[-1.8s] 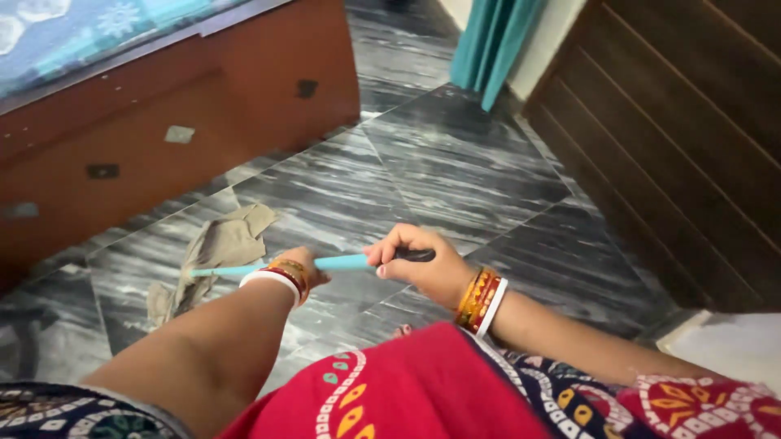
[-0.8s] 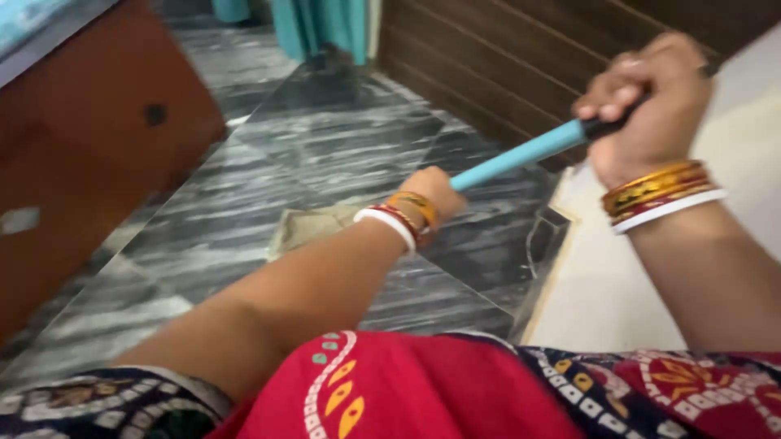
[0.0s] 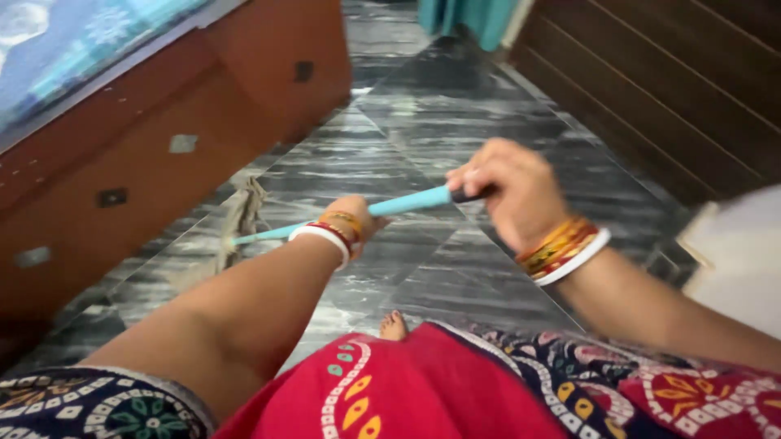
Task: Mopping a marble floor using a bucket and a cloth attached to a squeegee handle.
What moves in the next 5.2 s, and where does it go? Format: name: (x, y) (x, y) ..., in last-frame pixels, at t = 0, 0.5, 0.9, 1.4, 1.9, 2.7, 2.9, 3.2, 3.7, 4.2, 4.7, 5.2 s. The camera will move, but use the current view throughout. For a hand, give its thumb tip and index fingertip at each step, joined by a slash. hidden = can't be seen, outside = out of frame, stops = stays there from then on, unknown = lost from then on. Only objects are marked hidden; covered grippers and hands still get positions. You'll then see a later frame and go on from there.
blue-handled squeegee mop with beige cloth: (383, 209) outside (661, 321) (214, 304) (363, 348) outside outside (250, 382) (497, 371) outside (511, 233) (606, 192)
left hand: (391, 223)/(373, 220) outside/(761, 364) (603, 309)/(590, 294) (232, 301)/(229, 293) (376, 333)/(355, 321) outside (436, 413)/(427, 393) (267, 362)/(259, 354) (496, 356)/(473, 339) (716, 328)/(690, 303) (476, 239)/(463, 231) (556, 217)/(539, 203)
right hand: (480, 176)/(481, 187) outside outside (240, 327)/(244, 326) (476, 414)/(482, 420) outside outside outside outside outside (654, 259)/(673, 246) outside

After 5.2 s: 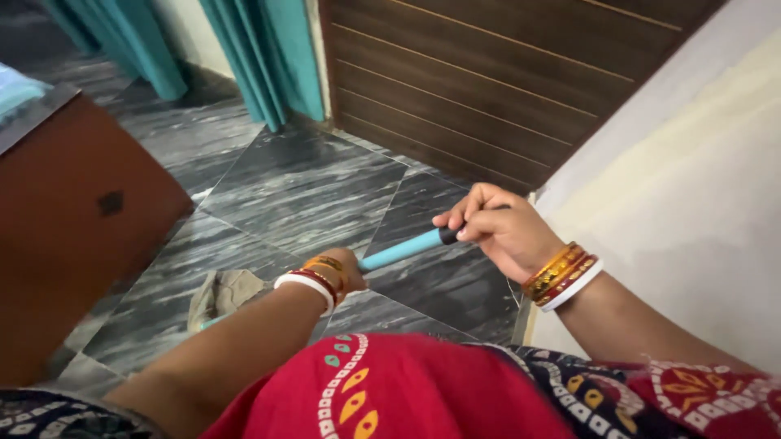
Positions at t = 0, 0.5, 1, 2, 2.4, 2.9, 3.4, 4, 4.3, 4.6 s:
blue-handled squeegee mop with beige cloth: (372, 262) (404, 257) (370, 251) outside outside outside hidden outside outside outside
left hand: (365, 286)/(352, 275) (388, 285)/(376, 272) (363, 279)/(349, 266) outside outside outside unknown
right hand: (465, 228)/(474, 218) (505, 220)/(514, 210) (465, 210)/(471, 200) unknown

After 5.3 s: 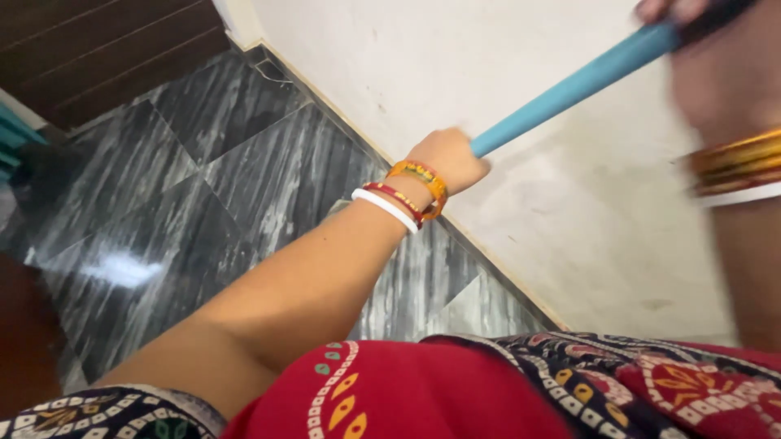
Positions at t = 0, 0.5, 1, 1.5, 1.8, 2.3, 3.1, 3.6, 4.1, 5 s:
blue-handled squeegee mop with beige cloth: (491, 140) (260, 212) (270, 192) (599, 236) (563, 253) (198, 331) (491, 304) (615, 306) (257, 374) (570, 369)
left hand: (479, 169)/(462, 169) (282, 241)/(265, 219) (302, 210)/(285, 217) (592, 254)/(561, 248) (533, 259)/(526, 253) (229, 328)/(229, 326) (478, 305)/(456, 298) (582, 313)/(554, 300) (281, 372)/(267, 364) (537, 353)/(525, 345)
right hand: outside/(685, 31) (288, 190)/(296, 185) (295, 156)/(298, 159) outside outside (208, 301)/(210, 313) (719, 214)/(705, 272) outside (293, 317)/(307, 331) outside

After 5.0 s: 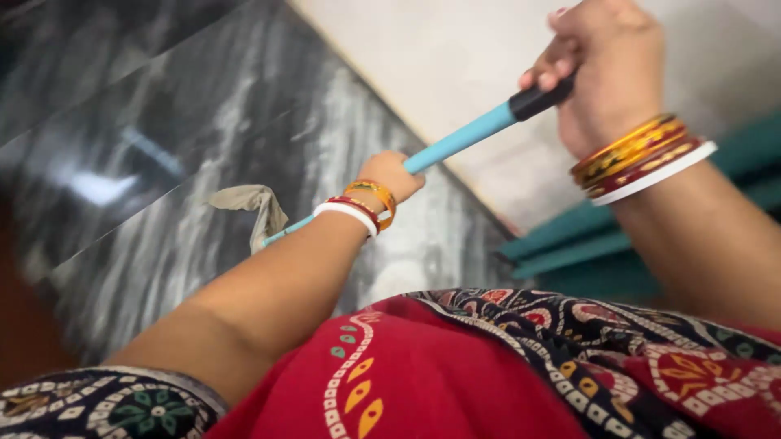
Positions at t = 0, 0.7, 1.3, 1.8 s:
blue-handled squeegee mop with beige cloth: (420, 161) (434, 192) (215, 297) (521, 295)
left hand: (418, 179)/(412, 179) (422, 213)/(416, 206) (240, 293)/(223, 286) (488, 288)/(480, 274)
right hand: (563, 17)/(576, 42) (604, 84)/(610, 109) (246, 294)/(252, 304) (773, 320)/(776, 345)

